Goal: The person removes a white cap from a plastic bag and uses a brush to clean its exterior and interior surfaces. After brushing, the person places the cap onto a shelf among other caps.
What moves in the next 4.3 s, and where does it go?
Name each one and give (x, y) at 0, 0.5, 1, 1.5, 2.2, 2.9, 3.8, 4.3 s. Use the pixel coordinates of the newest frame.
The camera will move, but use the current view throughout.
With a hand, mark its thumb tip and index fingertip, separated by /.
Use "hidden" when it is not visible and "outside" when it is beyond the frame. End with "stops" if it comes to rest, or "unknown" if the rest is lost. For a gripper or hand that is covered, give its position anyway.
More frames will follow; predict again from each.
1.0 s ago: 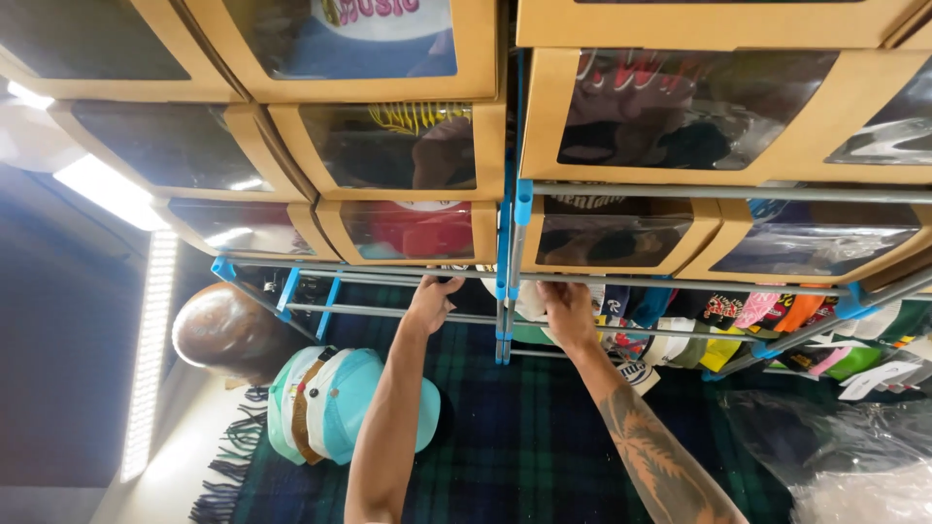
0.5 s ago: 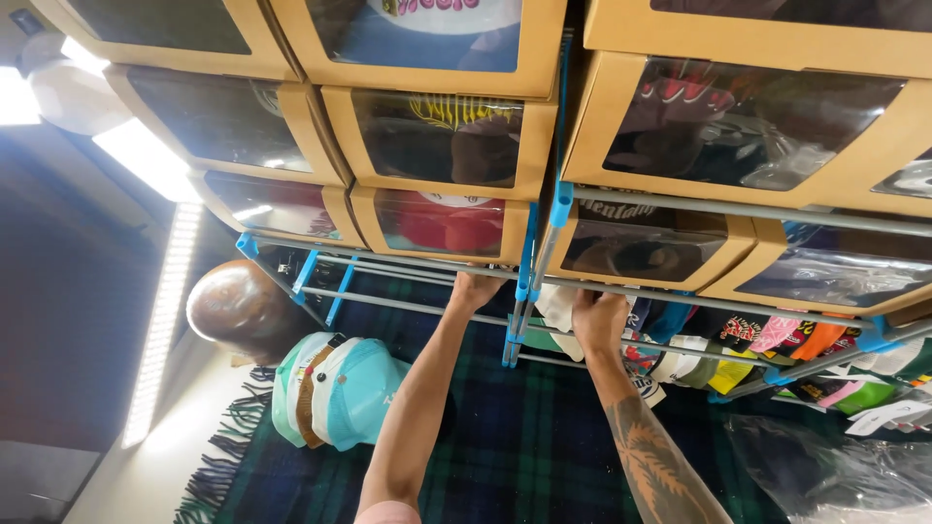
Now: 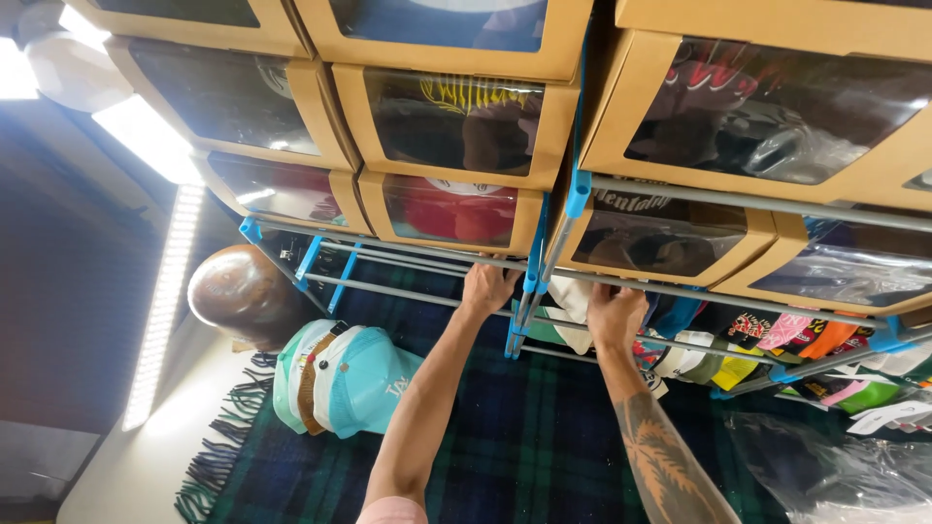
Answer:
clear plastic bag: (808, 466) (808, 466) (808, 466) (808, 466) (784, 515) outside outside outside
left hand: (517, 269)/(507, 243) (516, 272)/(518, 241) (489, 289)/(478, 269) (755, 499)/(758, 472) outside (592, 413)/(594, 409) (669, 400)/(657, 405) (681, 408)/(668, 407)
right hand: (602, 279)/(597, 290) (610, 286)/(610, 277) (611, 346)/(626, 322) (749, 488)/(756, 465) outside (727, 489)/(724, 489) (697, 431)/(684, 450) (697, 463)/(685, 475)

